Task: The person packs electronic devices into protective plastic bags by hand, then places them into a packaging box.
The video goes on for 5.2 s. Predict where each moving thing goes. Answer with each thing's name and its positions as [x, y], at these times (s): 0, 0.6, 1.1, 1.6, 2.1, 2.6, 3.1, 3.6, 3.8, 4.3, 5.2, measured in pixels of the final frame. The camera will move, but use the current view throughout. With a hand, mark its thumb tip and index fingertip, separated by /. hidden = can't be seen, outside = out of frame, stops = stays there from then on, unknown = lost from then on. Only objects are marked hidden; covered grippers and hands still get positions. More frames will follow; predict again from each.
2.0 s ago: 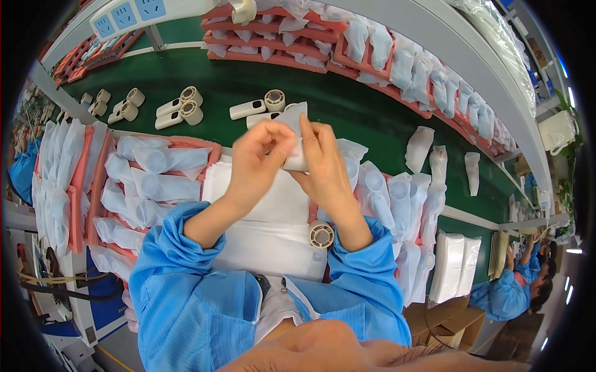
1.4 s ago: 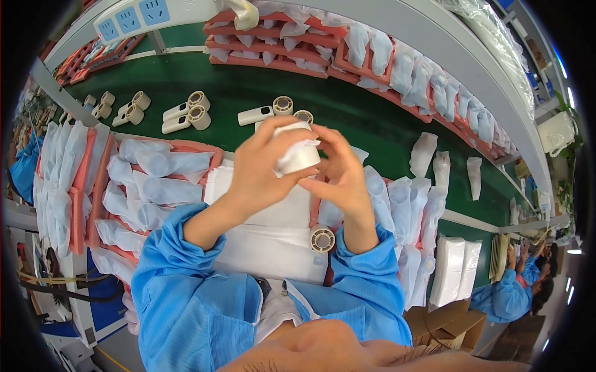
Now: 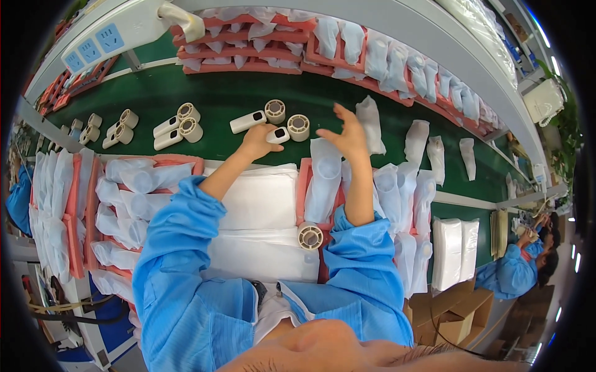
cream handheld fan: [286, 132] [328, 136] [283, 127] [241, 136] [233, 116] [253, 132] [266, 117] [326, 110] [318, 110] stops
cream handheld fan: [259, 117] [259, 117] [259, 117] [259, 117] [259, 117] [259, 117] [259, 117] [259, 117] [259, 117] [291, 98] [249, 137]
translucent white plastic bag: hidden [242, 194] [252, 191] [248, 133] [254, 124] [255, 131] [266, 117] [334, 111] stops
translucent white plastic bag: hidden hidden hidden hidden hidden hidden hidden hidden hidden [249, 196] [256, 127]
left hand: [280, 150]/[275, 131] [288, 205]/[280, 196] [278, 174]/[276, 174] [250, 137]/[252, 137] [280, 176]/[286, 145] [269, 178]/[261, 137] [264, 151]/[252, 139] [290, 189]/[285, 176] [287, 206]/[283, 194] [279, 197]/[275, 193] [253, 145]/[252, 145]
right hand: [325, 127]/[341, 104] [333, 147]/[347, 116] [343, 172]/[353, 130] [276, 174]/[277, 130] [286, 154]/[300, 108] [274, 169]/[272, 133] [280, 156]/[288, 137] [348, 134]/[359, 122] [331, 118]/[341, 101] [327, 115]/[335, 97] [273, 166]/[270, 123]

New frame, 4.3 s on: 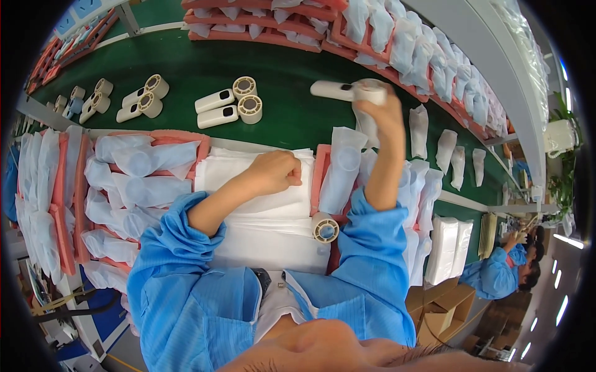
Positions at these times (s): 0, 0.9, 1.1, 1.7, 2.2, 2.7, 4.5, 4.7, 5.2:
cream handheld fan: [354, 91] [317, 135] [338, 126] [322, 136] [356, 101] [327, 112] [424, 141] stops
cream handheld fan: [230, 113] [230, 113] [230, 113] [230, 113] [230, 113] [230, 113] [353, 128] [370, 149] [369, 150]
translucent white plastic bag: [265, 181] [300, 111] [321, 117] [313, 132] [346, 101] [322, 113] [424, 141] stops
left hand: [295, 184]/[291, 179] [289, 132]/[287, 132] [307, 162]/[315, 151] [303, 165]/[299, 116] [293, 140]/[282, 124] [294, 135]/[275, 115] [300, 179]/[294, 173] [299, 171]/[293, 165] [305, 181]/[300, 172]
right hand: [357, 104]/[366, 86] [301, 154]/[309, 108] [310, 143]/[327, 99] [300, 160]/[303, 124] [319, 135]/[331, 114] [315, 144]/[328, 119] [348, 134]/[367, 114] [370, 153]/[389, 127] [368, 157]/[389, 128]

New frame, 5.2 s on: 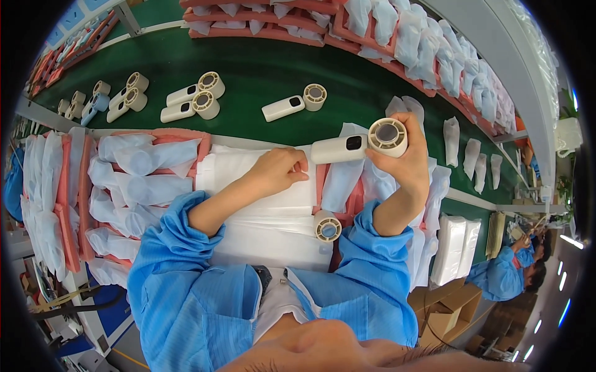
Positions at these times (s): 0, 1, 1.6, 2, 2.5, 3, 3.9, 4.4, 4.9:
cream handheld fan: [361, 144] [339, 138] [320, 122] [261, 123] [273, 117] [388, 91] [437, 144] stops
cream handheld fan: [295, 103] [295, 103] [295, 103] [295, 103] [295, 103] [295, 103] [342, 117] [375, 112] [311, 138]
translucent white plastic bag: [275, 189] [337, 126] [316, 120] [255, 114] [272, 114] [388, 91] [437, 144] stops
translucent white plastic bag: hidden hidden hidden hidden hidden hidden hidden [282, 182] [280, 119]
left hand: [305, 178]/[300, 169] [287, 130]/[287, 134] [306, 167]/[324, 147] [289, 144]/[285, 104] [290, 148]/[281, 131] [309, 171]/[302, 162] [301, 181]/[297, 174] [298, 165]/[295, 160] [262, 107]/[267, 107]
right hand: [366, 151]/[387, 121] [311, 164]/[329, 115] [306, 140]/[319, 94] [290, 158]/[305, 100] [305, 136]/[314, 115] [378, 113]/[389, 109] [349, 117]/[360, 105] [370, 119]/[394, 96] [300, 161]/[314, 111]

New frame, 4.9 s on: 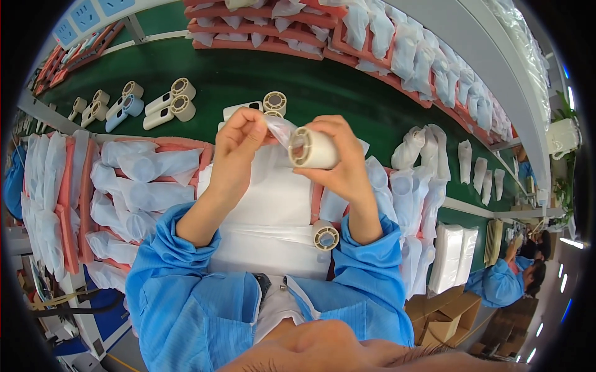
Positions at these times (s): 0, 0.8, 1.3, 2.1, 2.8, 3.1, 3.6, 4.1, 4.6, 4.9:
cream handheld fan: [310, 148] [299, 138] [298, 111] [365, 101] [371, 129] stops
cream handheld fan: [223, 127] [223, 127] [223, 127] [223, 127] [287, 139] [361, 134] [294, 155] [318, 126] [300, 127] [294, 127]
translucent white plastic bag: [281, 130] [298, 137] [303, 110] [365, 101] [371, 129] stops
translucent white plastic bag: hidden hidden hidden hidden [271, 194] [272, 189] [274, 132] [312, 125] [304, 123] [295, 126]
left hand: [263, 119]/[267, 119] [305, 170]/[301, 120] [274, 133]/[252, 103] [305, 184]/[298, 175] [298, 191]/[294, 185] [293, 168]/[287, 168] [263, 121]/[265, 121] [302, 167]/[312, 144] [284, 157]/[272, 116] [289, 158]/[275, 140]
right hand: [299, 171]/[312, 124] [288, 164]/[313, 117] [301, 155]/[310, 128] [357, 126]/[372, 119] [302, 153]/[309, 129] [367, 153]/[387, 122] [285, 179]/[282, 130] [301, 149]/[325, 105] [297, 171]/[296, 134] [301, 151]/[310, 128]

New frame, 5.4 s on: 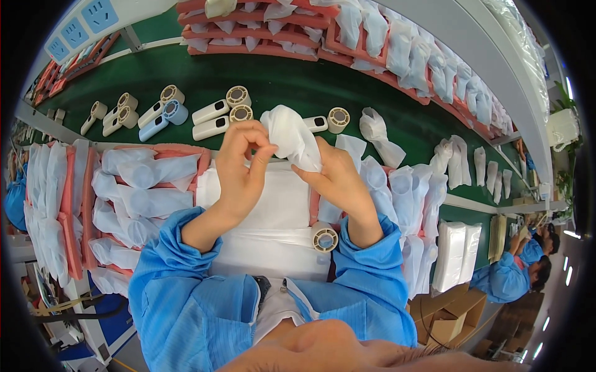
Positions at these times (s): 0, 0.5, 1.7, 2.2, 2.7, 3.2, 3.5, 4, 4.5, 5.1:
cream handheld fan: [292, 138] [299, 129] [395, 135] stops
cream handheld fan: [324, 122] [324, 122] [354, 118] [336, 160] [312, 144] [286, 144] [319, 128] [296, 130] [281, 140] [380, 130]
translucent white plastic bag: [292, 138] [295, 128] [395, 135] stops
translucent white plastic bag: hidden hidden [267, 195] [274, 171] [267, 121] [272, 129] [305, 123] [297, 126] [278, 139] [380, 130]
left hand: [274, 146]/[264, 142] [268, 134]/[254, 124] [295, 200]/[290, 192] [285, 156]/[279, 155] [272, 136]/[269, 134] [299, 178]/[301, 166] [301, 170]/[301, 142] [278, 170]/[265, 124] [262, 138]/[250, 129] [304, 203]/[302, 192]
right hand: [297, 168]/[299, 145] [309, 165]/[313, 145] [358, 129]/[370, 110] [347, 184]/[347, 135] [321, 175]/[328, 123] [283, 167]/[291, 116] [294, 146]/[322, 107] [289, 177]/[288, 138] [288, 177]/[291, 154] [324, 124]/[332, 107]

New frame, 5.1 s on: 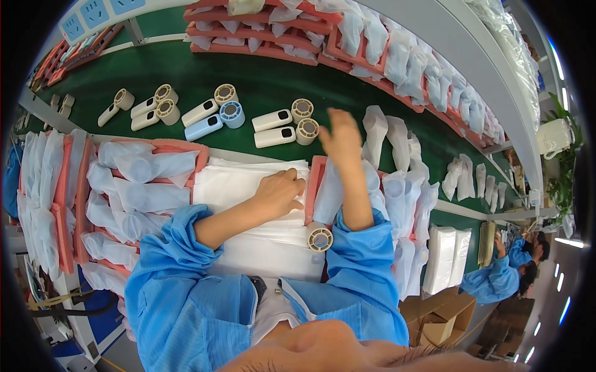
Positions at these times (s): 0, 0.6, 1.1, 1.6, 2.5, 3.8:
cream handheld fan: [288, 135] [293, 141] [346, 154] [288, 154] [291, 147] [381, 126]
translucent white plastic bag: hidden [262, 192] [267, 185] [274, 131] [293, 142] [381, 126]
left hand: [299, 203]/[298, 193] [294, 197]/[291, 193] [285, 161]/[280, 161] [266, 132]/[264, 128] [283, 172]/[278, 130] [299, 198]/[295, 189]
right hand: [321, 127]/[330, 110] [313, 152]/[316, 131] [358, 160]/[370, 129] [289, 178]/[283, 131] [285, 181]/[284, 144] [375, 146]/[384, 137]

